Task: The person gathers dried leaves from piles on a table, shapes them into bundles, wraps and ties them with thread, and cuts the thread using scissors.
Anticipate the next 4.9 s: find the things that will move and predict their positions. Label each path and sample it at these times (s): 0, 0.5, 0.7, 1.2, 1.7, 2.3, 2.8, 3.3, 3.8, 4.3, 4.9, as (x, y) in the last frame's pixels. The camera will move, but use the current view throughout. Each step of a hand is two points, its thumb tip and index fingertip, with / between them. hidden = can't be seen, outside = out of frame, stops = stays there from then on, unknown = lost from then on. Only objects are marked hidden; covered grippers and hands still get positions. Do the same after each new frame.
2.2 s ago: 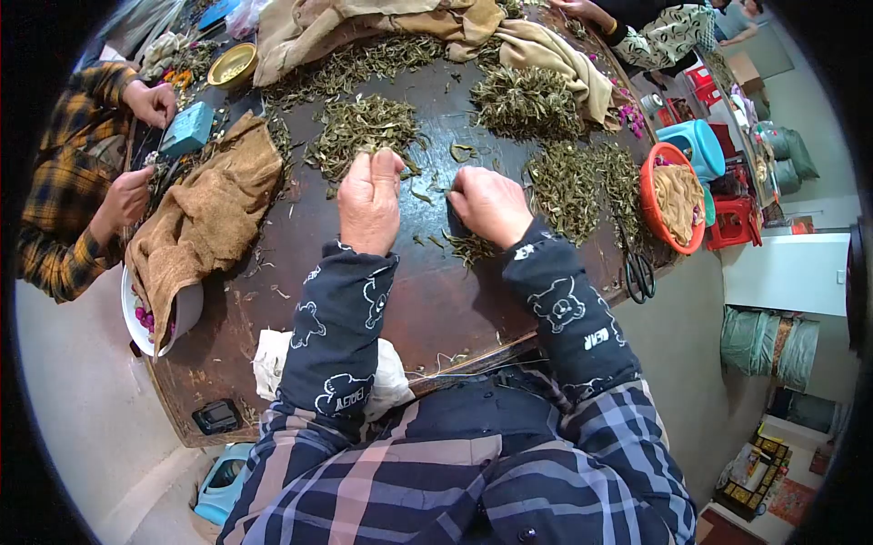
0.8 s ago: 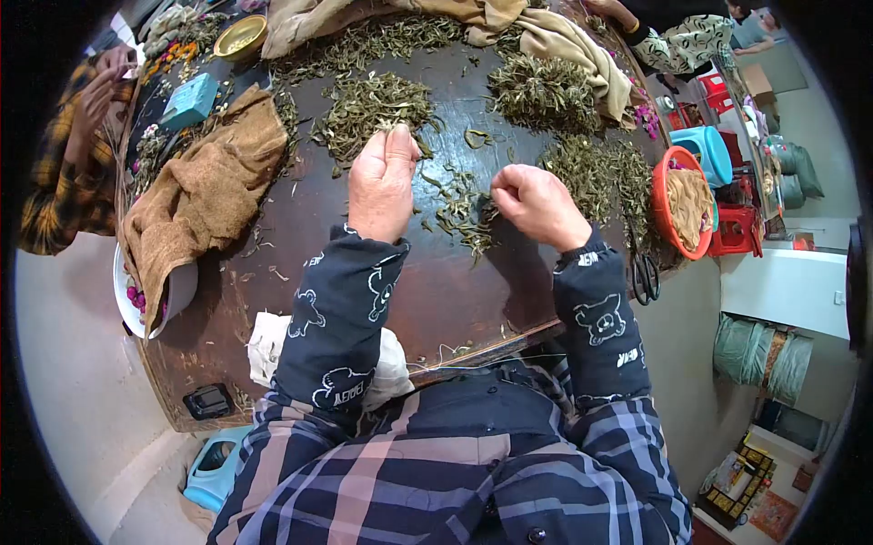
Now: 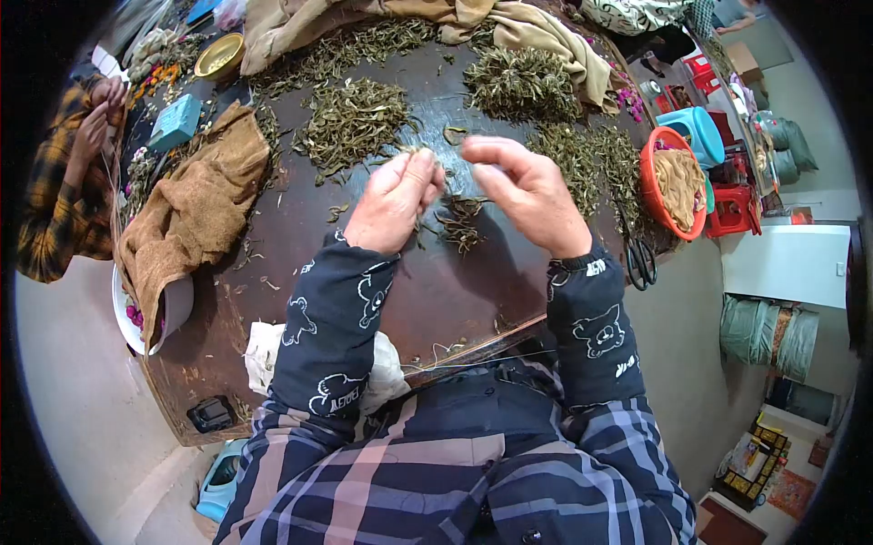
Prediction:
bundle of dried leaves: (417, 158) (404, 154) (401, 151) (389, 150) (410, 156) (407, 172) (419, 162) (323, 150) (401, 173) (376, 180) (406, 169)
left hand: (427, 160)/(441, 179) (411, 152)/(426, 170) (410, 149)/(424, 169) (394, 142)/(409, 159) (423, 154)/(433, 171) (405, 149)/(421, 161) (417, 150)/(432, 170) (299, 124)/(330, 128) (395, 141)/(410, 152) (344, 133)/(366, 144) (407, 146)/(417, 160)
right hand: (472, 184)/(474, 183) (471, 192)/(475, 192) (469, 175)/(476, 176) (479, 172)/(483, 175) (475, 192)/(484, 191) (492, 224)/(495, 221) (490, 177)/(491, 177) (444, 203)/(450, 199) (422, 165)/(419, 148) (458, 231)/(458, 215) (544, 192)/(546, 195)

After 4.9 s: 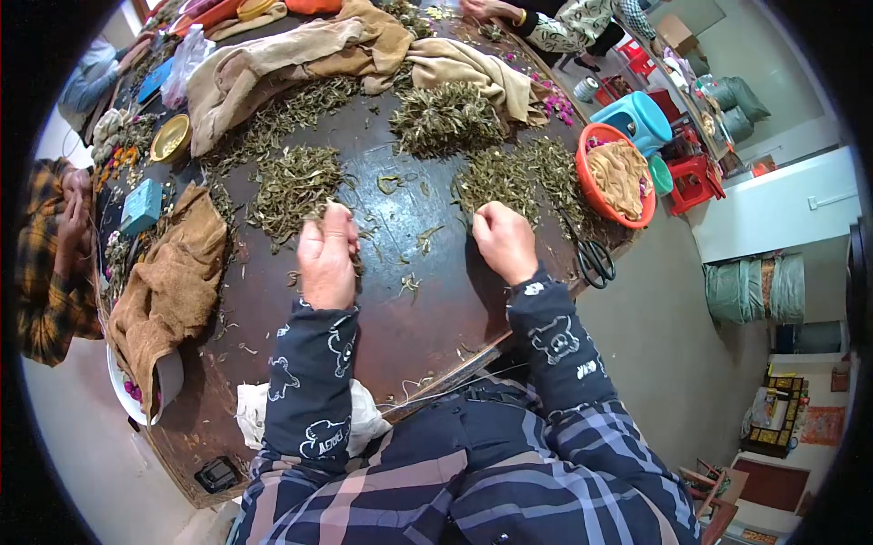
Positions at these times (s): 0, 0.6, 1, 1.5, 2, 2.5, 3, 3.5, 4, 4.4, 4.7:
bundle of dried leaves: (341, 229) (389, 246) (387, 247) (411, 252) (411, 255) (410, 256) (389, 256) (393, 242) (290, 219) (292, 234) (281, 223)
left hand: (337, 209)/(349, 219) (396, 228)/(411, 218) (394, 229)/(409, 230) (427, 257)/(435, 261) (429, 265)/(438, 269) (430, 267)/(438, 271) (398, 232)/(417, 236) (404, 239)/(417, 244) (303, 204)/(319, 213) (271, 206)/(289, 215) (279, 206)/(294, 218)
right hand: (479, 219)/(482, 222) (408, 239)/(403, 237) (452, 220)/(442, 217) (433, 233)/(428, 238) (486, 196)/(471, 198) (450, 228)/(444, 226) (424, 234)/(425, 234) (409, 233)/(403, 226) (455, 206)/(449, 202) (405, 230)/(404, 229) (391, 183)/(397, 183)

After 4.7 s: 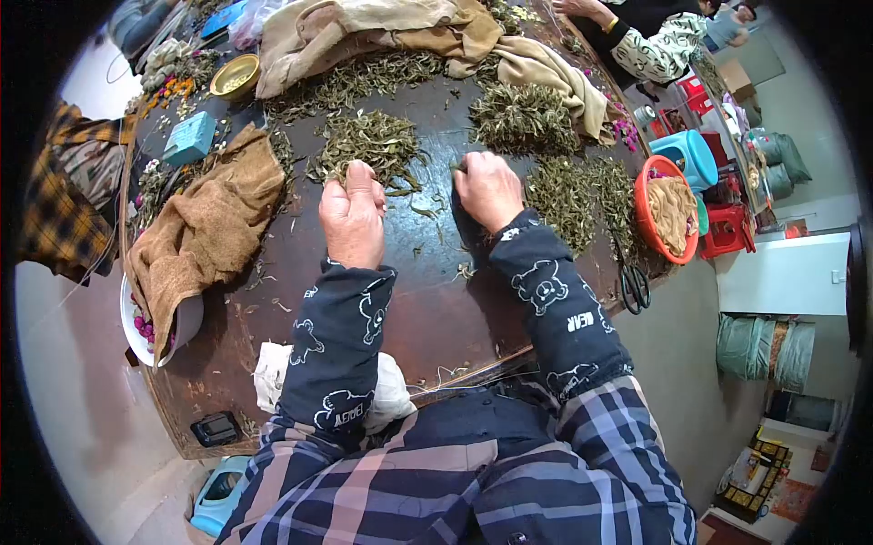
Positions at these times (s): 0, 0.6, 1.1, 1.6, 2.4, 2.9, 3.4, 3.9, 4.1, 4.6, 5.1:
bundle of dried leaves: (355, 183) (365, 177) (407, 214) (415, 194) (400, 189) (413, 190) (390, 191) (311, 199) (292, 195) (318, 170) (369, 160)
loose pile of dried leaves: (367, 146) (367, 146) (367, 146) (367, 146) (367, 146) (367, 146) (367, 146) (367, 146) (367, 146) (359, 146) (392, 142)
left hand: (357, 165)/(369, 181) (378, 167)/(389, 182) (398, 177)/(414, 189) (429, 187)/(438, 199) (417, 193)/(430, 204) (434, 183)/(432, 182) (398, 173)/(406, 172) (286, 166)/(304, 164) (271, 173)/(289, 169) (323, 166)/(324, 169) (380, 164)/(373, 153)
right hand: (466, 169)/(471, 170) (432, 207)/(435, 204) (537, 217)/(535, 214) (523, 227)/(528, 229) (558, 352)/(428, 312) (699, 505)/outside (810, 374)/(792, 196) (413, 275)/(409, 233) (429, 256)/(427, 216) (402, 138)/(424, 110) (429, 149)/(434, 149)

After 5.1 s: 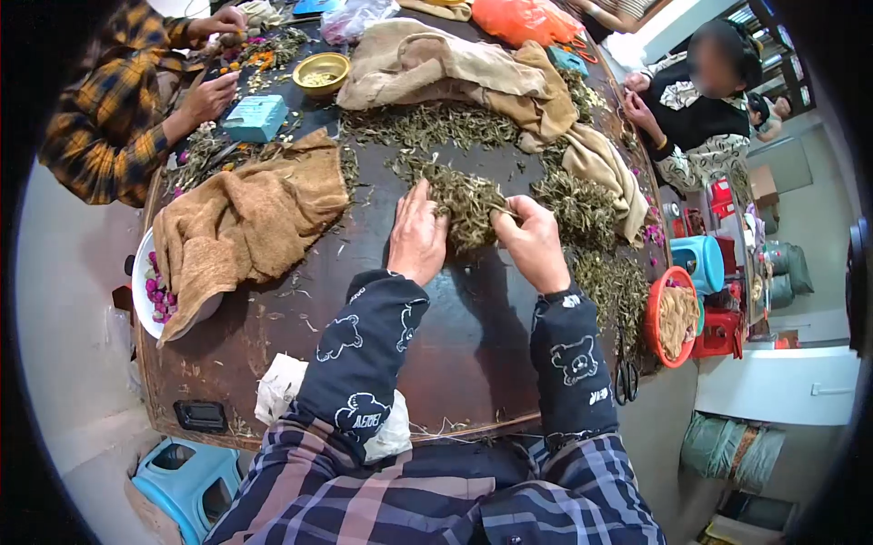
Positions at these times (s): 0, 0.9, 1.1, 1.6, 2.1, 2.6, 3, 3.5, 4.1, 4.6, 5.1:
bundle of dried leaves: (434, 211) (484, 283) (478, 272) (464, 272) (496, 281) (472, 285) (492, 294) (506, 320) (508, 336) (515, 342) (509, 338)
left hand: (443, 219)/(438, 205) (489, 285)/(491, 297) (488, 281)/(485, 285) (471, 246)/(481, 253) (510, 279)/(517, 285) (480, 249)/(491, 260) (509, 277)/(513, 284) (528, 311)/(536, 319) (532, 347)/(532, 355) (535, 356)/(535, 365) (533, 349)/(533, 360)
right hand: (496, 223)/(499, 223) (506, 307)/(511, 300) (521, 338)/(519, 339) (542, 330)/(541, 329) (525, 312)/(525, 311) (545, 329)/(544, 333) (526, 314)/(525, 312) (561, 319)/(557, 317) (622, 316)/(617, 310) (542, 332)/(534, 326) (632, 324)/(623, 313)

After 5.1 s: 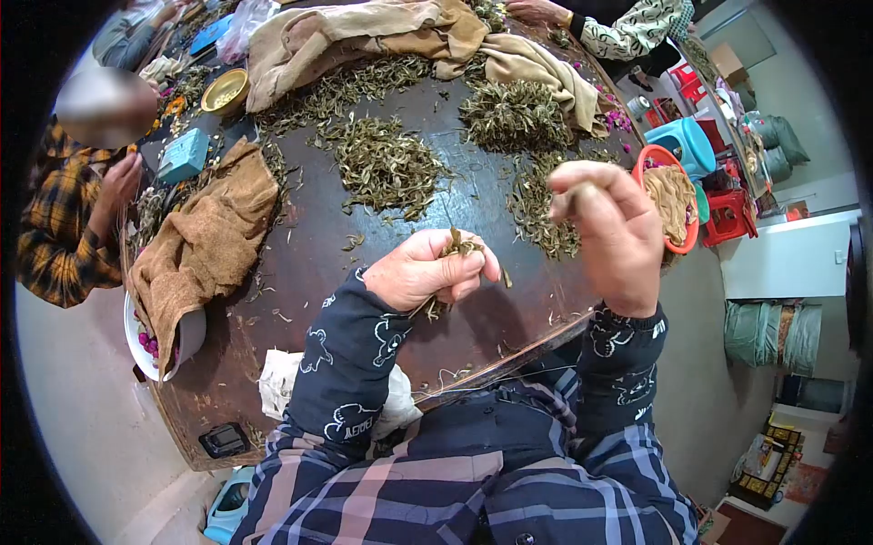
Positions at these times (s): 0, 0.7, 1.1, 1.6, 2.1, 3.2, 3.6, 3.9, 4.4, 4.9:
bundle of dried leaves: (452, 259) (371, 210) (413, 205) (368, 211) (408, 201) (457, 239) (397, 200) (433, 225) (393, 197) (396, 193)
left hand: (482, 263)/(491, 276) (389, 179)/(402, 188) (426, 190)/(435, 201) (366, 172)/(385, 188) (417, 192)/(418, 195) (464, 216)/(471, 237) (410, 188)/(418, 201) (442, 207)/(449, 222) (400, 182)/(412, 193) (407, 179)/(417, 186)
right hand: (583, 196)/(566, 185) (532, 214)/(534, 218) (483, 229)/(488, 230) (461, 189)/(468, 199) (461, 232)/(469, 232) (481, 222)/(483, 220) (478, 238)/(478, 239) (465, 218)/(468, 217) (441, 183)/(454, 184) (488, 224)/(493, 224)

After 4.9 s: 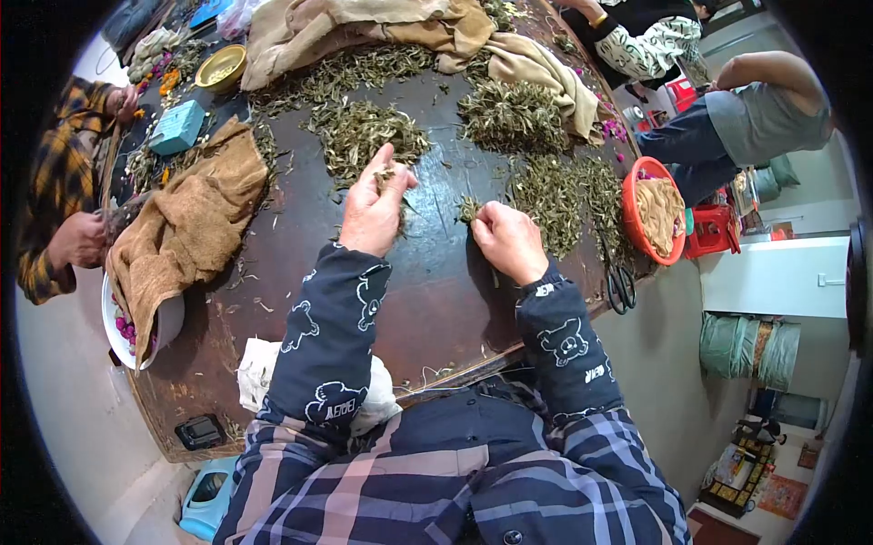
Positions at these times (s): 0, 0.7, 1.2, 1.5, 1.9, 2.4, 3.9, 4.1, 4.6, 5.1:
bundle of dried leaves: (390, 185) (382, 198) (432, 216) (386, 209) (365, 196) (374, 204) (387, 202) (400, 202) (426, 218) (437, 233)
left hand: (403, 171)/(412, 179) (389, 170)/(402, 175) (435, 186)/(450, 191) (368, 161)/(390, 163) (346, 154)/(366, 153) (359, 160)/(374, 160) (395, 173)/(403, 175) (412, 176)/(420, 178) (445, 199)/(455, 189) (457, 227)/(468, 225)
right hand: (480, 223)/(485, 223) (470, 220)/(475, 219) (454, 201)/(456, 199) (502, 214)/(501, 219) (463, 226)/(465, 225) (487, 224)/(488, 223) (474, 189)/(482, 195) (469, 193)/(474, 199) (449, 205)/(448, 202) (471, 212)/(473, 213)

